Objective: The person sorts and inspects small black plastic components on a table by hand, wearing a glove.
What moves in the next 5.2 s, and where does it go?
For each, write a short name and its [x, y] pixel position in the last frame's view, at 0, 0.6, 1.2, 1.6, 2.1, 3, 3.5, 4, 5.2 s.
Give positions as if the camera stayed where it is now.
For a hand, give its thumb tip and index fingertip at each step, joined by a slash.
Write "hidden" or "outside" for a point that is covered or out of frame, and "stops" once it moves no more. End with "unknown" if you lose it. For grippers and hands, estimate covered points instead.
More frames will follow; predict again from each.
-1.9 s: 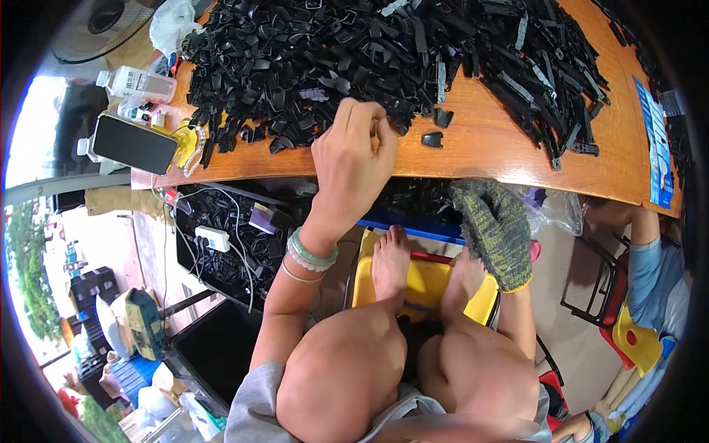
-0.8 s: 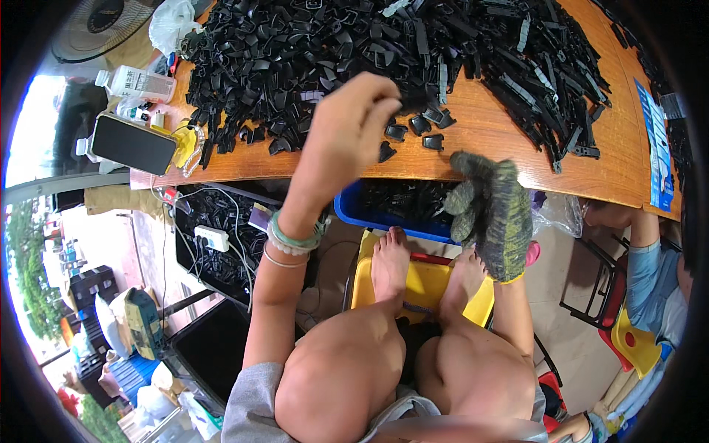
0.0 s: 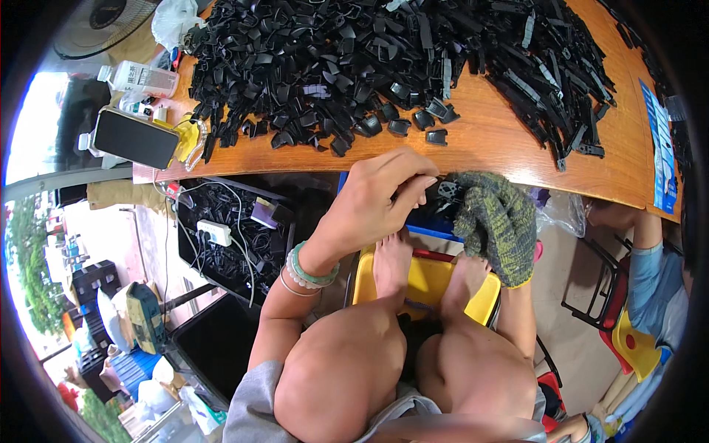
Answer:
long black plastic clip: [448, 78] [448, 78] hidden hidden hidden [498, 135] [493, 157] [487, 168] [480, 189]
small black plastic cap: [436, 136] [436, 136] [436, 136] [436, 136] [436, 136] hidden hidden [463, 160] hidden
left hand: [425, 179]/[424, 176] [431, 151]/[413, 186] [456, 94]/[438, 88] [434, 99]/[422, 96] [429, 92]/[412, 97] [439, 134]/[431, 129] [435, 125]/[430, 117] [453, 151]/[458, 145] [474, 150]/[459, 181]
right hand: [473, 192]/[459, 184] [459, 213]/[451, 195] [456, 213]/[455, 190] [475, 185]/[469, 174] [479, 182]/[471, 170] [510, 151]/[500, 130] [495, 188]/[500, 153] [498, 185]/[491, 169] [472, 214]/[478, 183]

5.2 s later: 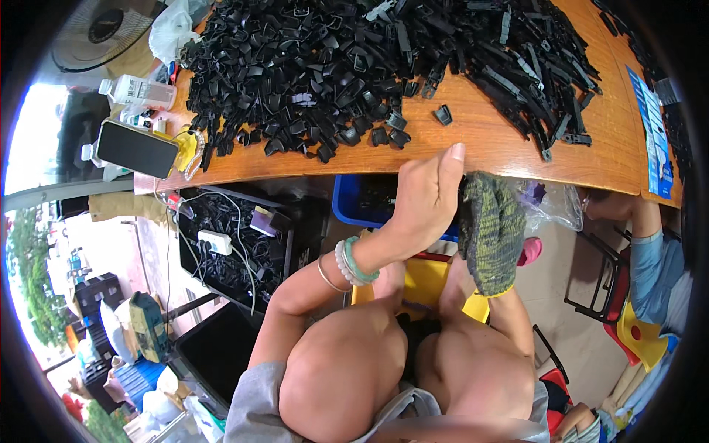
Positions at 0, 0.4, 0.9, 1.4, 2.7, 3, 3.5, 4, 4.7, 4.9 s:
small black plastic cap: [443, 115] [443, 115] [441, 117] [465, 141] hidden hidden hidden hidden hidden hidden
long black plastic clip: [432, 80] [454, 115] [475, 157] [484, 154] [457, 177] hidden hidden hidden hidden hidden
long black plastic clip: hidden hidden hidden hidden hidden hidden hidden [496, 145] [480, 172] [471, 210]
left hand: [456, 146]/[444, 179] [441, 90]/[420, 84] [435, 121]/[423, 120] [457, 130]/[458, 121] [449, 137]/[437, 173] [458, 160]/[432, 182] [486, 165]/[475, 158] [491, 181]/[488, 165] [449, 184]/[449, 178] [446, 219]/[457, 204]
right hand: [461, 212]/[465, 180] [464, 194]/[458, 181] [500, 157]/[492, 145] [503, 165]/[490, 156] [465, 197]/[464, 172] [465, 204]/[462, 179] [564, 101]/[570, 90] [551, 111]/[561, 97] [557, 190]/[547, 174] [494, 210]/[481, 195]

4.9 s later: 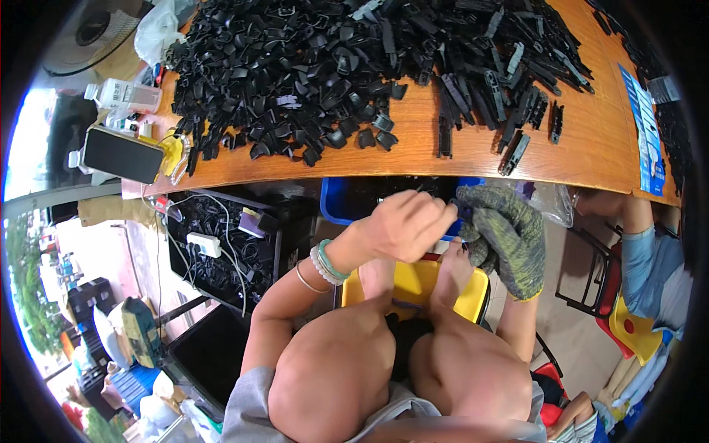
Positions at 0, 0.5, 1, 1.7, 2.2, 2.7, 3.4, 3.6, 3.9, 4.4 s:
long black plastic clip: [461, 210] [440, 193] [445, 199] hidden hidden hidden hidden hidden hidden hidden
long black plastic clip: [444, 136] [444, 136] [444, 136] [444, 136] [442, 131] [452, 163] [441, 175] [437, 179] [437, 187] hidden
small black plastic cap: [382, 123] [382, 123] [382, 123] [382, 123] [382, 123] [399, 137] [423, 160] [423, 167] hidden hidden
left hand: [436, 219]/[447, 204] [388, 140]/[394, 135] [421, 191]/[433, 181] [438, 174]/[425, 206] [451, 144]/[424, 141] [391, 129]/[395, 120] [418, 162]/[412, 169] [419, 162]/[416, 171] [425, 140]/[409, 180] [455, 122]/[425, 127]
right hand: [484, 211]/[472, 195] [456, 206]/[448, 192] [461, 217]/[458, 196] [452, 219]/[446, 204] [451, 199]/[447, 192] [463, 183]/[451, 164] [454, 200]/[453, 176] [454, 209]/[448, 184] [450, 212]/[440, 186] [437, 211]/[436, 196]

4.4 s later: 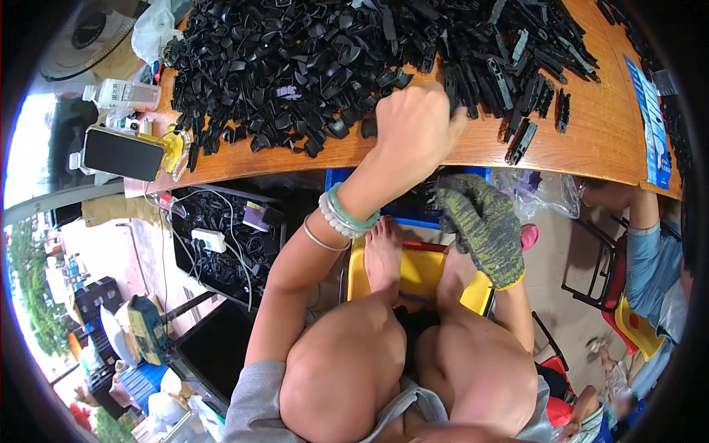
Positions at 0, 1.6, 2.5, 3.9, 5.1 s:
small black plastic cap: [369, 127] [420, 161] hidden hidden hidden
long black plastic clip: [452, 91] [434, 172] hidden hidden hidden
long black plastic clip: hidden [449, 83] [450, 87] [442, 166] [454, 175]
left hand: [461, 110]/[430, 116] [417, 151]/[407, 173] [447, 100]/[430, 105] [402, 77]/[393, 71] [451, 135]/[430, 176]
right hand: [443, 201]/[442, 186] [455, 204]/[450, 176] [467, 184]/[459, 179] [465, 171]/[452, 159] [470, 196]/[462, 176]

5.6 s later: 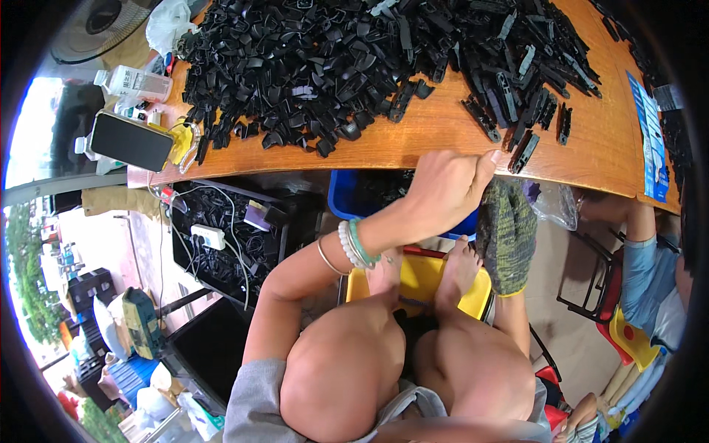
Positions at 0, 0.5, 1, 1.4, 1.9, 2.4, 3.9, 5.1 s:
long black plastic clip: [482, 119] [487, 178] [476, 161] [480, 163] [482, 169] [470, 177] hidden hidden
small black plastic cap: [422, 90] [422, 90] [435, 98] [445, 105] [456, 146] hidden hidden hidden
long black plastic clip: [524, 152] [524, 152] [524, 152] [524, 152] [524, 152] [524, 152] [452, 186] [464, 162]
left hand: [495, 160]/[465, 180] [479, 169]/[468, 169] [431, 93]/[432, 87] [445, 116]/[453, 110] [448, 140]/[455, 136] [455, 163]/[465, 164] [451, 204]/[434, 202] [454, 133]/[448, 140]
right hand: [488, 203]/[488, 184] [478, 180]/[491, 148] [478, 182]/[475, 161] [486, 180]/[480, 161] [493, 179]/[491, 165] [485, 202]/[478, 183] [455, 213]/[464, 175] [480, 177]/[474, 161]

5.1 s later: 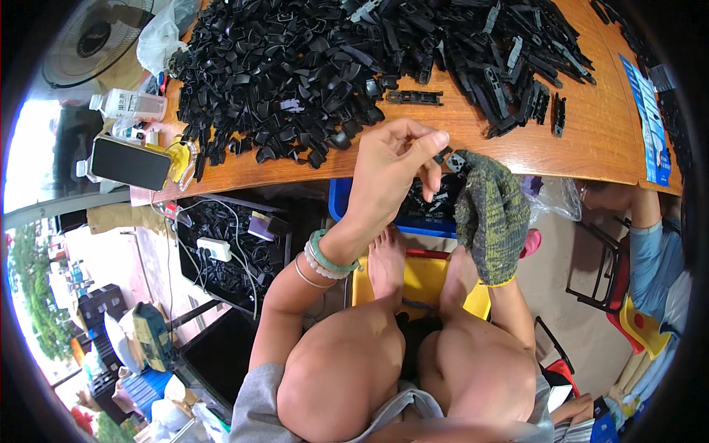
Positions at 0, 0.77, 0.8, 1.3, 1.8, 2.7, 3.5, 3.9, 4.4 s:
long black plastic clip: [415, 97] [415, 97] [415, 97] [415, 97] [446, 160] [438, 183] [452, 189] hidden hidden
left hand: [442, 135]/[437, 142] [442, 139]/[430, 169] [439, 136]/[424, 168] [441, 118]/[426, 119] [423, 166]/[430, 157] [410, 167]/[417, 163] [446, 164]/[434, 197] [495, 136]/[479, 131] [438, 193]/[429, 188]
right hand: [473, 178]/[466, 161] [468, 197]/[468, 174] [466, 199]/[466, 175] [456, 203]/[456, 175] [473, 172]/[465, 144] [463, 184]/[449, 168] [459, 203]/[451, 190] [448, 211]/[448, 201] [467, 186]/[463, 161]

